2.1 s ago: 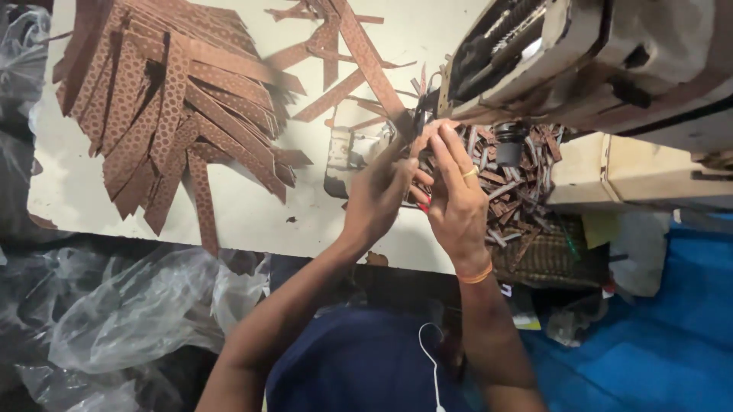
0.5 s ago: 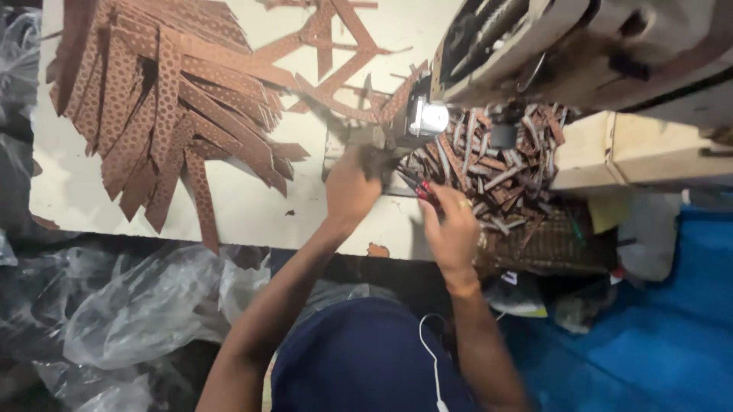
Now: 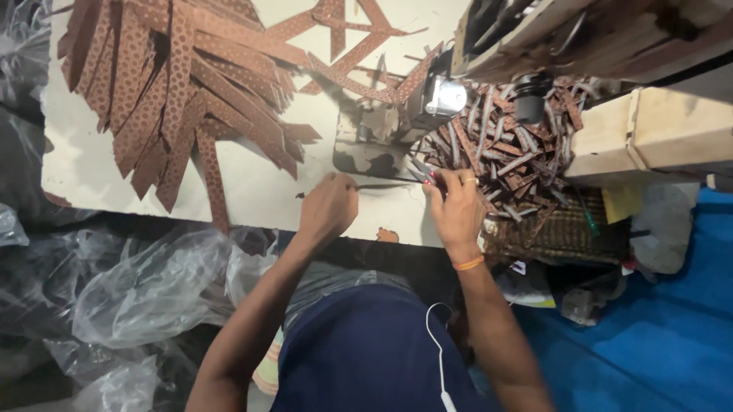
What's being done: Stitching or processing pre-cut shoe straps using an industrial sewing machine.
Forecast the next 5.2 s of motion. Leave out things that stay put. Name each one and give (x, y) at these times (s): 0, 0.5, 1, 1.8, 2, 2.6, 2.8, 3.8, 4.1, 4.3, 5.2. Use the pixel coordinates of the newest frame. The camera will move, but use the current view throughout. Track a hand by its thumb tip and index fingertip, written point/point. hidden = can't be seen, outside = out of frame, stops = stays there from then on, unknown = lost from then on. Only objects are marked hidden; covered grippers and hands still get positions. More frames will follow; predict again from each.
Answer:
red thread snips: (425, 175) (406, 199) (392, 209) (393, 207) (391, 208) (428, 189) (415, 196) (428, 212) stops
brown dotted shoe strap: hidden hidden hidden hidden hidden hidden hidden hidden (205, 62) (319, 190) (405, 229)
thin brown strip: (378, 185) (393, 189) (382, 197) (388, 189) (388, 188) (385, 184) (383, 186) (383, 189) (394, 189) (396, 192) (411, 195)
left hand: (353, 190)/(353, 189) (370, 196)/(366, 206) (356, 212)/(352, 214) (355, 213)/(363, 209) (356, 213)/(365, 207) (354, 212)/(363, 208) (354, 212)/(353, 205) (221, 90)/(200, 85) (210, 61)/(186, 47) (323, 181)/(334, 168) (396, 215)/(404, 206)
right hand: (427, 186)/(440, 172) (416, 210)/(418, 209) (393, 211)/(398, 209) (393, 205)/(399, 203) (394, 206)/(400, 204) (432, 194)/(438, 192) (417, 200)/(424, 184) (382, 203)/(375, 195) (394, 211)/(391, 199) (400, 210)/(394, 198) (426, 243)/(414, 229)

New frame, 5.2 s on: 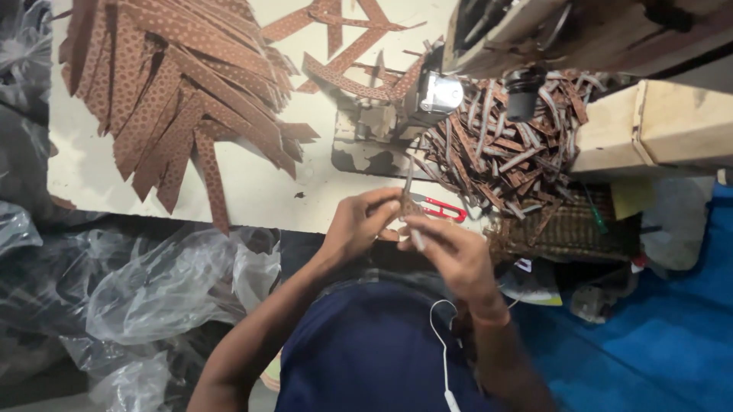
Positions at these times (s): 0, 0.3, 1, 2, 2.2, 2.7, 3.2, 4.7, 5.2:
red thread snips: (440, 208) (440, 208) (440, 208) (440, 208) (440, 208) (440, 208) (440, 208) (421, 213) (395, 161)
brown dotted shoe strap: (403, 220) (417, 223) (418, 211) (446, 129) (430, 101) (422, 103) (424, 93) (464, 94) (464, 94)
thin brown strip: (409, 185) hidden hidden hidden hidden hidden (410, 144) hidden hidden
left hand: (394, 206)/(403, 197) (412, 236)/(414, 218) (410, 238)/(407, 227) (428, 163)/(415, 140) (429, 125)/(410, 107) (421, 98)/(412, 86) (419, 97)/(411, 59) (370, 129)/(373, 101) (337, 146)/(341, 127)
right hand: (424, 234)/(412, 220) (419, 214)/(417, 206) (419, 207)/(429, 196) (429, 186)/(439, 151) (429, 149)/(438, 109) (421, 118)/(434, 88) (430, 102)/(440, 72) (428, 196)/(418, 192) (400, 135)/(389, 157)

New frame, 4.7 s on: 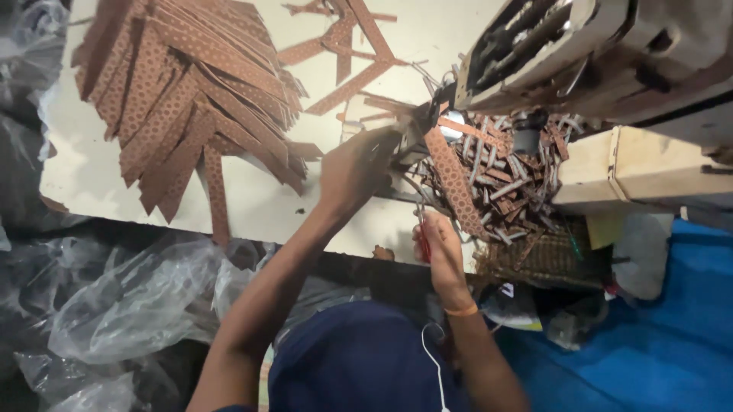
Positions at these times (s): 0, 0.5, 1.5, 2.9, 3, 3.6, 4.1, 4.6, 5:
red thread snips: (423, 235) (408, 185) (421, 198) (421, 198) (421, 198) (425, 196) (428, 194) (400, 225) (407, 224)
brown dotted shoe strap: (452, 177) (452, 177) (452, 177) (396, 22) (377, 23) (374, 80) stops
brown dotted shoe strap: (475, 132) (475, 132) (445, 128) (459, 45) (436, 56) (433, 93) stops
thin brown strip: hidden hidden hidden hidden hidden (442, 197) (390, 210) stops
left hand: (382, 154)/(389, 129) (353, 167)/(359, 150) (424, 162)/(424, 128) (414, 58)/(415, 77) (397, 53)/(404, 66) (441, 187)/(446, 184) (358, 233)/(373, 214) (353, 246)/(365, 224) (355, 247)/(367, 224)
right hand: (429, 219)/(419, 215) (412, 162)/(400, 181) (451, 170)/(453, 130) unknown

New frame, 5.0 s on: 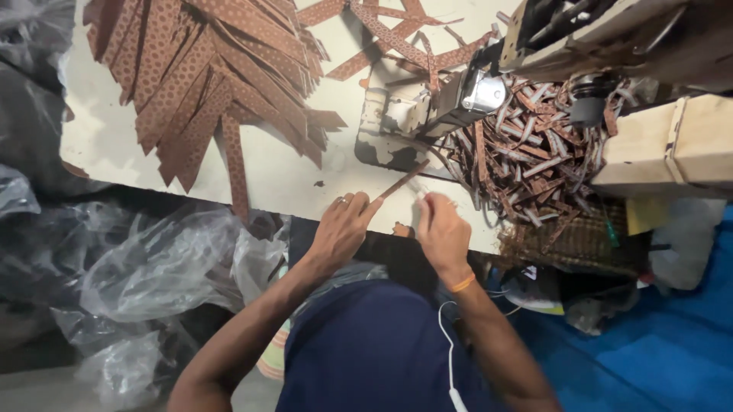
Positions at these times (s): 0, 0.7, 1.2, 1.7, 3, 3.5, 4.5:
red thread snips: (421, 198) (421, 196) (424, 188) (458, 184) (466, 192) stops
brown dotted shoe strap: hidden hidden hidden hidden (235, 92) (251, 94) (472, 221)
thin brown strip: (401, 183) (400, 182) (396, 185) (398, 185) (390, 176) (415, 174) (428, 176)
left hand: (365, 220)/(378, 197) (360, 219)/(377, 196) (360, 221)/(377, 198) (357, 219)/(374, 199) (230, 100)/(210, 80) (216, 96)/(206, 83) (426, 186)/(430, 181)
right hand: (411, 209)/(416, 204) (424, 197)/(428, 197) (421, 197)/(425, 195) (454, 188)/(460, 186) (397, 198)/(392, 190) (416, 199)/(414, 187) (430, 223)/(430, 208)

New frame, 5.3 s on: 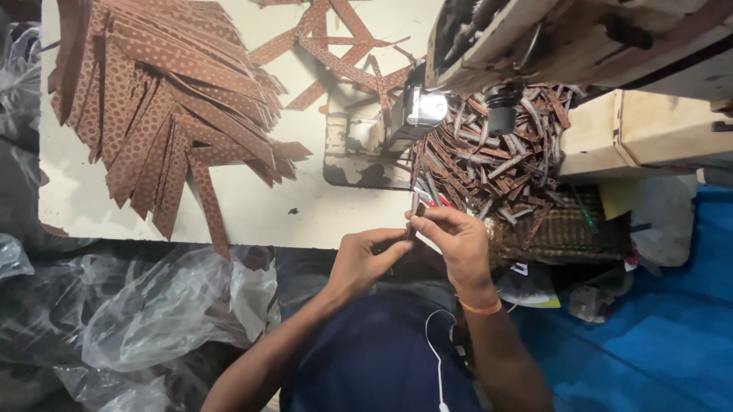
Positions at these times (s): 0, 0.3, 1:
right hand: (418, 222)/(414, 215) (419, 218)/(425, 209) (422, 209)/(433, 203)

